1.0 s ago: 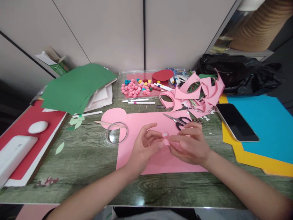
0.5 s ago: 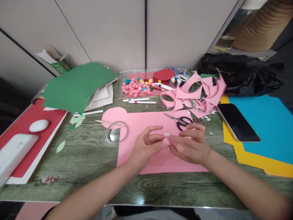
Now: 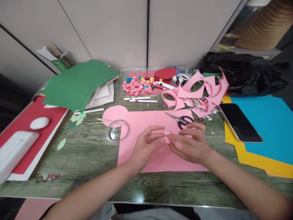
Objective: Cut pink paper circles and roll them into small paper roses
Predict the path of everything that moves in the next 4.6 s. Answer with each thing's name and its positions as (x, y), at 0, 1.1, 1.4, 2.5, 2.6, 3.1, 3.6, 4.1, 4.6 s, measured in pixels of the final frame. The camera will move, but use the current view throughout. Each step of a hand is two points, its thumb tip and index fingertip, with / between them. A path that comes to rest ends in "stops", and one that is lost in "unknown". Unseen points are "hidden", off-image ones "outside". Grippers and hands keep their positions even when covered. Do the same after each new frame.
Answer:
small pink paper rose: (167, 138) (163, 137) (162, 137) (161, 136) (161, 136) (162, 138) (163, 140) (166, 141) (161, 132)
left hand: (166, 139)/(164, 128) (166, 141)/(162, 128) (167, 141)/(162, 128) (164, 143)/(164, 132) (164, 144)/(164, 135) (164, 144)/(162, 138) (166, 146)/(163, 139) (169, 149)/(165, 135) (166, 139)/(160, 129)
right hand: (170, 140)/(170, 146) (170, 138)/(167, 142) (171, 139)/(168, 144) (169, 134)/(161, 130) (169, 135)/(161, 131) (168, 136)/(159, 134) (168, 136)/(157, 134) (194, 106)/(196, 92) (180, 126)/(180, 125)

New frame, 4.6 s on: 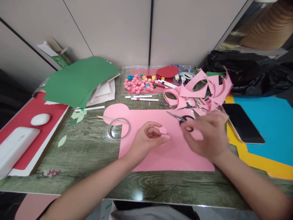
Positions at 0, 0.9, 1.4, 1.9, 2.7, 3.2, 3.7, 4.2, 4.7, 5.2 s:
small pink paper rose: (163, 131) (167, 138) (167, 139) (166, 138) (167, 140) (168, 138) (167, 137) (168, 137) (167, 136) (166, 134)
left hand: (168, 139)/(161, 128) (166, 140)/(165, 131) (166, 141)/(165, 131) (166, 141)/(164, 131) (162, 140)/(164, 131) (167, 137)/(168, 135) stops
right hand: (183, 125)/(182, 124) (170, 151)/(164, 158) unknown

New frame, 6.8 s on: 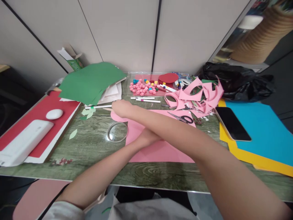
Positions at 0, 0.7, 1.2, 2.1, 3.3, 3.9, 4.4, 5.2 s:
small pink paper rose: hidden (163, 124) (162, 123) (165, 126) (168, 129) (168, 127) (167, 128) (172, 128)
pointed wooden stick: hidden (197, 119) (193, 134) (188, 146) (203, 152) (187, 128) (186, 128) (194, 131)
left hand: (170, 131)/(168, 122) (163, 123)/(164, 124) (162, 124)/(164, 123) (167, 127)/(166, 126) (170, 130)/(169, 130) (168, 131)/(170, 130) (166, 133)/(169, 129) (168, 136)/(174, 128)
right hand: (112, 109)/(117, 112) (183, 121)/(181, 118) (178, 133)/(175, 129) (172, 135)/(174, 138) (180, 138)/(177, 137) (168, 130)/(172, 128) (168, 131)/(175, 128) (171, 131)/(180, 128)

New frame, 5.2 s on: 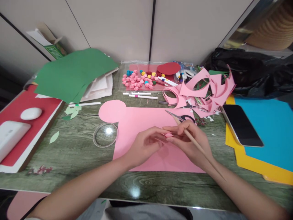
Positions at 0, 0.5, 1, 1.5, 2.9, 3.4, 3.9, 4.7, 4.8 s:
small pink paper rose: (168, 135) (171, 137) (171, 134) (168, 135) (163, 137) (164, 135) (163, 136) (151, 121) (148, 120)
pointed wooden stick: (198, 145) (207, 143) (201, 144) (194, 144) (188, 137) (187, 139) (187, 144) (179, 140) (177, 142)
left hand: (164, 145)/(171, 136) (156, 147)/(172, 135) (162, 146)/(173, 132) (167, 142)/(172, 136) (163, 136)/(164, 138) (166, 140)/(169, 135) (165, 140)/(167, 136) (151, 124)/(153, 118) (145, 121)/(147, 111)
right hand: (168, 139)/(179, 135) (171, 142)/(183, 133) (172, 138)/(182, 131) (167, 139)/(175, 135) (168, 133)/(169, 132) (164, 138)/(168, 133) (163, 140)/(168, 136) (166, 134)/(165, 130) (168, 134)/(164, 130)

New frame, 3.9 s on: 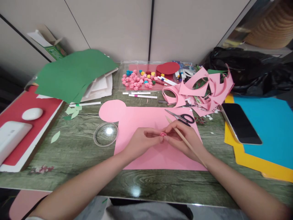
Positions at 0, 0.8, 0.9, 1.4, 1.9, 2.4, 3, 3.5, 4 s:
small pink paper rose: (163, 134) (150, 120) (148, 119) stops
pointed wooden stick: (186, 142) (178, 137) (176, 138) (174, 139) (174, 140) (171, 142) (170, 137) stops
white earbud case: (32, 114) (32, 114) (32, 114) (35, 115) (37, 116) (153, 180) (158, 182) (157, 182) (149, 176)
left hand: (165, 138)/(167, 135) (151, 122)/(153, 118) (145, 120)/(147, 110) (31, 109)/(4, 105) (53, 113)/(38, 113) (161, 201)/(155, 171) (167, 203)/(155, 179) (161, 203)/(149, 171) (156, 192)/(141, 170)
right hand: (163, 138)/(167, 134) (166, 133)/(165, 129) (168, 132)/(163, 129) (168, 131)/(161, 129) (168, 132)/(161, 130) (171, 134)/(165, 133) (159, 198)/(160, 182) (157, 181)/(154, 173) (159, 191)/(153, 185)

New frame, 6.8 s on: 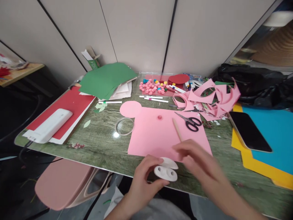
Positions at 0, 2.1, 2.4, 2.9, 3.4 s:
small pink paper rose: (160, 117) (160, 117) (164, 119) (171, 122) (165, 122)
white earbud case: (166, 170) hidden (81, 103) stops
left hand: (167, 183)/(162, 163) (88, 96)/(81, 95) (152, 104)/(153, 104) (172, 123)/(171, 117) (166, 123)/(165, 119)

